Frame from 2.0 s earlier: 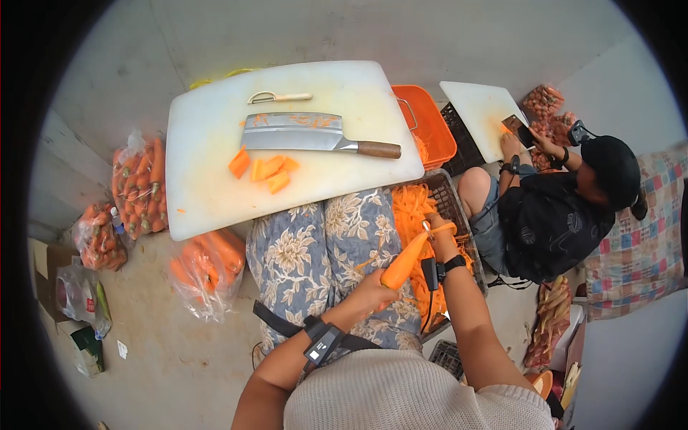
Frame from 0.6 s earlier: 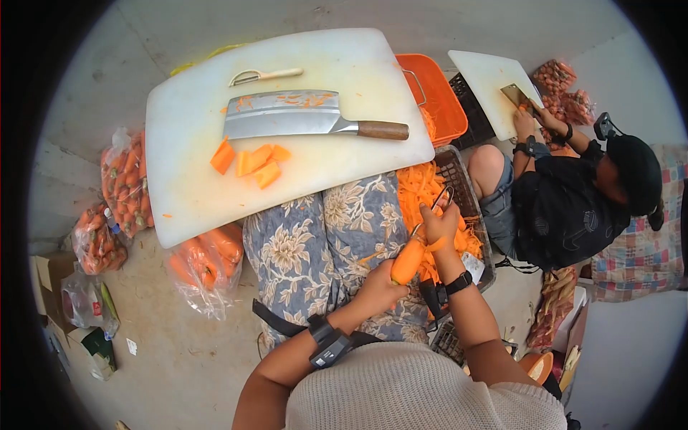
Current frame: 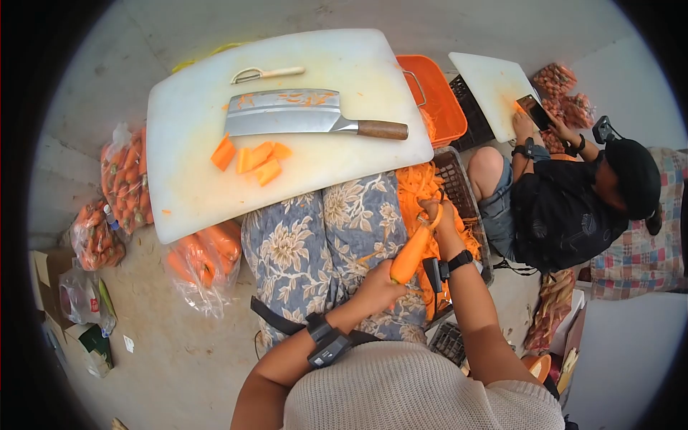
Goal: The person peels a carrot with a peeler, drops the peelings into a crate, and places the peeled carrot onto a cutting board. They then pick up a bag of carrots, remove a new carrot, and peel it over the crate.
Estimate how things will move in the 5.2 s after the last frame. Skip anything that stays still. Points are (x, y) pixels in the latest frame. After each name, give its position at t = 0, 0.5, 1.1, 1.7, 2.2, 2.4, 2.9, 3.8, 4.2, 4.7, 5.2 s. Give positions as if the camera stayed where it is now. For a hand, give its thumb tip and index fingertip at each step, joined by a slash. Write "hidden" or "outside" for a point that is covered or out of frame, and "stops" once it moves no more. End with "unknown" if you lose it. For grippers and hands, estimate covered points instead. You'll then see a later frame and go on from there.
large carrot: (410, 256) (415, 260) (412, 256) (403, 253) (404, 257) (403, 255) (406, 254) (408, 251) (407, 244) (400, 249) (398, 248)
metal loop peeler: (431, 214) (437, 221) (454, 234) (410, 231) (425, 211) (425, 208) (426, 212) (446, 233) (417, 244) (412, 229) (410, 222)
left hand: (408, 290)/(403, 272) (406, 294)/(405, 271) (410, 293)/(403, 273) (402, 282)/(403, 264) (402, 287)/(402, 268) (403, 285)/(402, 268) (403, 287)/(402, 270) (405, 289)/(405, 270) (397, 288)/(399, 268) (397, 280)/(399, 264) (397, 276)/(396, 264)
right hand: (423, 198)/(428, 201) (431, 206)/(425, 209) (445, 227)/(448, 224) (399, 228)/(423, 216) (413, 205)/(425, 206) (412, 199)/(420, 201) (420, 197)/(419, 202) (441, 224)/(441, 226) (410, 237)/(443, 221) (401, 227)/(431, 210) (398, 219)/(426, 201)

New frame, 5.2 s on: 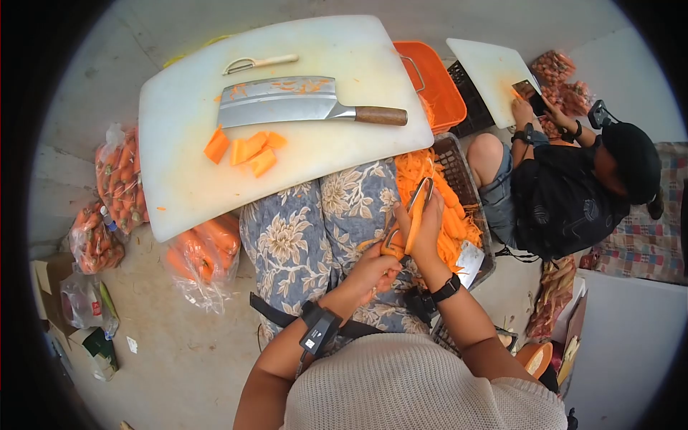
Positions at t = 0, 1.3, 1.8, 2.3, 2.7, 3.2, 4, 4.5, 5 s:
large carrot: (399, 236) (407, 240) (410, 240) (414, 232) (407, 243) (401, 241) (408, 241) (417, 243) (433, 237)
metal loop peeler: (411, 210) (430, 195) (447, 205) (456, 227) (422, 226) (417, 209) (430, 201) (445, 208) (461, 224)
left hand: (399, 265)/(397, 253) (398, 274)/(398, 260) (392, 279)/(398, 256) (413, 275)/(413, 259) (404, 279)/(406, 267) (401, 269)/(404, 263) (402, 277)/(404, 263) (401, 287)/(405, 265) (417, 281)/(418, 268)
right hand: (398, 206)/(426, 187) (435, 180)/(430, 187) (443, 198)/(441, 202) (456, 207)/(459, 207) (410, 227)/(439, 209) (405, 207)/(432, 191) (432, 182)/(444, 191) (446, 199)/(446, 204) (457, 212)/(463, 212)

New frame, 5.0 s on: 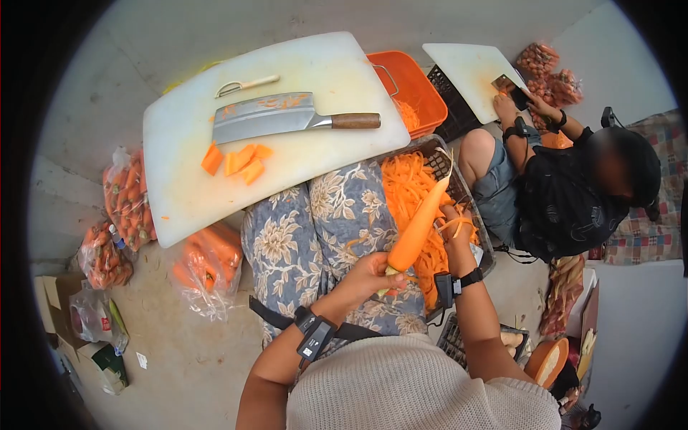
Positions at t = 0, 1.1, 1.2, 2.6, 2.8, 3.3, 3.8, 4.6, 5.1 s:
large carrot: (416, 230) (399, 245) (400, 244) (413, 237) (412, 234) (419, 247) (402, 245) (405, 236) (408, 236)
metal loop peeler: (448, 218) (415, 212) (425, 206) (442, 226) (449, 228) (438, 230) (421, 217) (426, 210) (431, 201)
left hand: (403, 274)/(404, 262) (400, 270)/(401, 264) (401, 271)/(402, 265) (400, 278)/(401, 271) (404, 275)/(401, 275) (409, 273)/(412, 281) (399, 266)/(396, 271) stops
right hand: (442, 206)/(450, 207) (407, 207)/(431, 195) (415, 201)/(438, 194) (433, 209)/(434, 209) (451, 213)/(453, 212) (428, 224)/(458, 207) (411, 213)/(431, 202) (426, 192)/(427, 199) (433, 188)/(431, 193)

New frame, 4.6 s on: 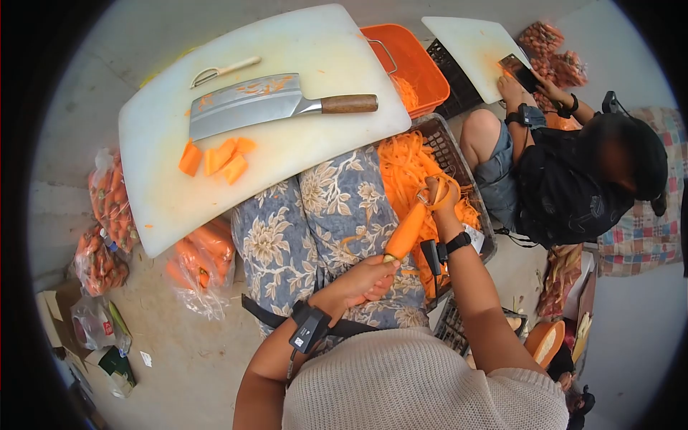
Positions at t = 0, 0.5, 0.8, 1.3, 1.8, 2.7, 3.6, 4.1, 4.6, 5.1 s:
large carrot: (405, 232) (408, 232) (403, 222) (392, 235) (388, 231) (394, 228) (405, 228) (417, 232) (424, 225) (401, 237)
metal loop peeler: (427, 197) (432, 188) (428, 204) (414, 214) (406, 203) (417, 188) (433, 185) (463, 202) (483, 219) (416, 213)
left hand: (398, 261)/(393, 270) (396, 263)/(391, 272) (385, 261)/(385, 272) (385, 261)/(383, 272) (384, 259)/(378, 268) (386, 263)/(382, 266) (386, 265)/(379, 271) (387, 272)/(383, 283) (394, 263)/(397, 269) (397, 261)/(396, 267)
right hand: (427, 178)/(427, 185) (435, 174)/(432, 179) (427, 192)/(425, 193) (403, 211)/(434, 197) (392, 203)/(420, 185) (416, 169)/(419, 179) (434, 168)/(429, 170) (464, 182)/(455, 180) (491, 187)/(483, 186) (402, 217)/(433, 197)

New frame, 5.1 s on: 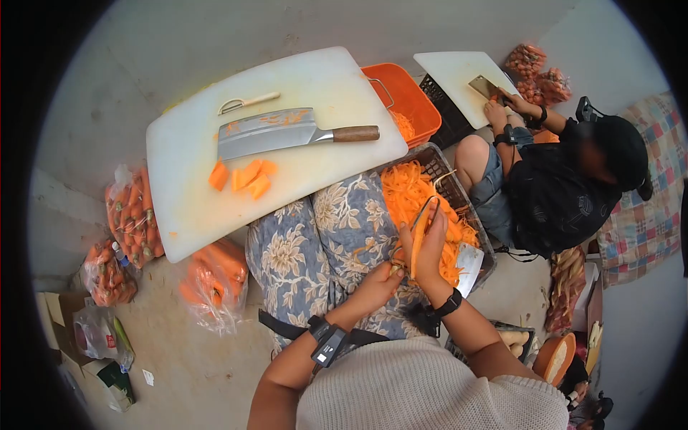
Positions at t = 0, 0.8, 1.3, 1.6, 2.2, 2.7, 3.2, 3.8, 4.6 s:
large carrot: (405, 247) (401, 247) (408, 245) (411, 242) (407, 232) (399, 248) (401, 245) (406, 239) (416, 234)
metal loop peeler: (417, 224) (412, 214) (432, 205) (434, 207) (449, 216) (411, 218) (420, 203) (426, 207) (449, 225)
right hand: (405, 227)/(430, 209) (400, 216)/(420, 203) (423, 200)/(437, 201) (447, 190)/(441, 197) (445, 201)/(448, 202) (399, 223)/(421, 202) (407, 204)/(420, 202) (426, 194)/(434, 200) (441, 217)/(448, 218)

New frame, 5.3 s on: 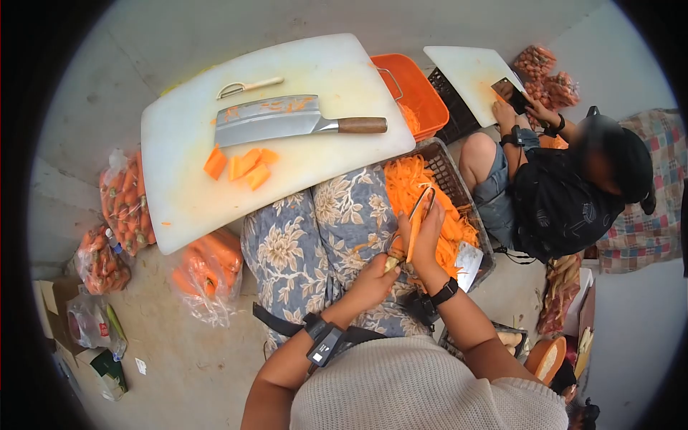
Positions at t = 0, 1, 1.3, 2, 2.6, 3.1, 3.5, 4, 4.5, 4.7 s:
metal loop peeler: (414, 214) (418, 208) (420, 208) (432, 204) (444, 226) (408, 214) (406, 208) (417, 208) (427, 209) (429, 211)
right hand: (402, 216)/(428, 201) (412, 192)/(424, 197) (418, 187)/(424, 193) (434, 189)/(432, 192) (439, 209)/(446, 213) (396, 217)/(422, 201) (391, 212)/(414, 198) (411, 196)/(417, 201) (428, 192)/(425, 196) (430, 198)/(425, 199)

